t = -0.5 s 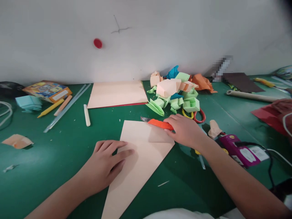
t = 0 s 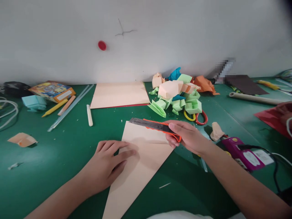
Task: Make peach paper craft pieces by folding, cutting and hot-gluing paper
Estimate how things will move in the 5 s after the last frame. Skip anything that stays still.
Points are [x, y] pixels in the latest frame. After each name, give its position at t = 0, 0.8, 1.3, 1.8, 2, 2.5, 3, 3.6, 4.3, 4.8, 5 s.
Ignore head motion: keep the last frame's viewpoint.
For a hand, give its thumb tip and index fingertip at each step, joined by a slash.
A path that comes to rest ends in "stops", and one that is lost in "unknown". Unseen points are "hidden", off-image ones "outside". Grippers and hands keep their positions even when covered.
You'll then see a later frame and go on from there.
orange utility knife: [157, 127] [153, 134] [147, 139] [147, 140] [147, 140] [159, 137] [165, 137] [166, 136] [162, 135] [156, 139] [156, 139]
left hand: [121, 157]/[136, 152] [123, 160]/[137, 154] [122, 163]/[135, 157] [123, 162]/[135, 157] [124, 162]/[136, 157] [125, 162]/[136, 156] [127, 165]/[139, 155] [128, 166]/[140, 158] [129, 167]/[141, 161] stops
right hand: [168, 124]/[161, 130] [162, 133]/[154, 129] [154, 141]/[146, 136] [154, 142]/[147, 137] [156, 142]/[148, 138] [168, 139]/[158, 135] [172, 139]/[163, 135] [173, 137]/[164, 134] [170, 138]/[160, 132] [165, 142]/[155, 137] [166, 143]/[154, 137]

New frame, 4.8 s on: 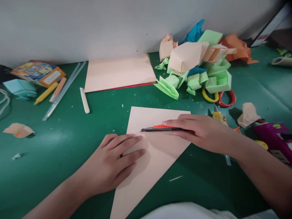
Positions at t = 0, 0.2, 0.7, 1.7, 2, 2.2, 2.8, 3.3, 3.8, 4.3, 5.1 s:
orange utility knife: [165, 128] [165, 128] [164, 130] [166, 131] [167, 131] [168, 131] [172, 130] [174, 130] [176, 129] [179, 129] [183, 128]
left hand: [131, 159]/[145, 152] [132, 159]/[146, 152] [131, 161]/[145, 153] [127, 158]/[144, 144] [127, 158]/[144, 144] [126, 158]/[144, 144] [127, 157]/[144, 145] [126, 155]/[145, 144] [127, 155]/[145, 144] [126, 155]/[146, 145] [126, 154]/[147, 146]
right hand: [176, 131]/[162, 124] [177, 132]/[162, 124] [176, 134]/[162, 126] [181, 132]/[164, 128] [183, 131]/[165, 127] [184, 131]/[165, 126] [188, 130]/[169, 127] [190, 130]/[171, 126] [193, 129]/[174, 127] [195, 129]/[175, 127] [198, 128]/[179, 126]

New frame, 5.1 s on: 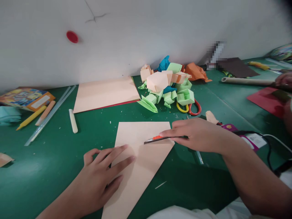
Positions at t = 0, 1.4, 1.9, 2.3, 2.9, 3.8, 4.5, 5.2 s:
orange utility knife: [162, 137] [167, 136] [172, 135] [174, 135] [178, 138] [184, 139] [191, 137] [199, 139]
right hand: [173, 136]/[159, 136] [179, 133]/[163, 135] [183, 132]/[167, 133] [186, 133]/[170, 133] [193, 139]/[177, 136] [200, 140]/[184, 137] [206, 137]/[190, 136] [217, 140]/[198, 137]

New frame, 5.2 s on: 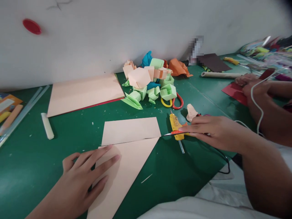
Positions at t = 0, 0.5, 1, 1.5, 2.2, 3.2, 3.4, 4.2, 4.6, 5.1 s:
orange utility knife: [179, 133] [184, 120] [147, 121] [133, 125] [129, 127] stops
peach paper sheet with diagonal fold: [120, 168] [109, 178] [105, 184] [104, 179] [54, 181] [94, 152] [97, 147] [89, 157] [83, 147] [83, 148]
left hand: [101, 173]/[119, 157] [87, 177]/[109, 165] [96, 187]/[109, 164] [96, 195]/[111, 169] [51, 142]/[57, 125] [83, 153]/[89, 140] [80, 146]/[81, 135] [73, 155]/[79, 132] [57, 145]/[62, 133] [60, 146]/[63, 135]
right hand: [193, 131]/[178, 130] [191, 128]/[181, 113] [158, 129]/[146, 112] [146, 131]/[133, 121] [80, 182]/[86, 172] [118, 146]/[127, 151] [117, 143]/[127, 149] [113, 146]/[123, 149] [115, 144]/[123, 149] [115, 146]/[126, 149]

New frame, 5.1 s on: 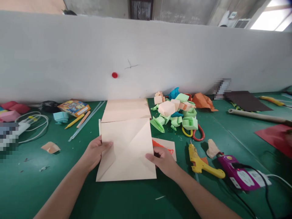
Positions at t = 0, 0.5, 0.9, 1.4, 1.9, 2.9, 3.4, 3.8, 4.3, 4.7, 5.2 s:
peach paper sheet with diagonal fold: [126, 149] [123, 147] [120, 140] [126, 149] [126, 145] [126, 145] [128, 150] [130, 153] [132, 151] [136, 146] [136, 153]
left hand: [114, 143]/[113, 136] [113, 141]/[111, 134] [113, 140]/[113, 135] [116, 141]/[111, 131] [145, 154]/[149, 153] [148, 153]/[150, 156] [119, 131]/[118, 124] [116, 139]/[118, 132] [116, 138]/[117, 136] [117, 135]/[116, 135] [117, 144]/[124, 146]
right hand: [145, 155]/[151, 160] [157, 144]/[158, 151] [169, 143]/[170, 148] [167, 144]/[169, 150] [159, 150]/[159, 156] [154, 152]/[152, 160] [150, 155]/[148, 153] [155, 152]/[153, 141] [155, 147]/[157, 136] [160, 142]/[164, 147] [157, 153]/[145, 147]

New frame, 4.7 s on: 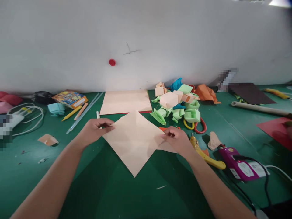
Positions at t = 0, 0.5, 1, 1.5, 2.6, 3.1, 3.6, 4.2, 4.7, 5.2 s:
peach paper sheet with diagonal fold: [136, 139] [136, 145] [130, 153] [133, 147] [136, 145] [136, 145] [135, 146] [132, 146] stops
left hand: [115, 127]/[114, 127] [115, 136]/[123, 139] [132, 146]/[137, 137] [133, 146]/[137, 134] [136, 147]/[139, 134] [135, 148]/[139, 134] [134, 148]/[139, 134] [123, 147]/[114, 130] [106, 145]/[104, 135] [122, 153]/[121, 137]
right hand: [160, 134]/[164, 139] [158, 145]/[144, 139] [146, 167]/[132, 154] [145, 152]/[140, 142] [140, 160]/[136, 146] [140, 156]/[135, 146] [140, 158]/[134, 145] [139, 158]/[133, 147] stops

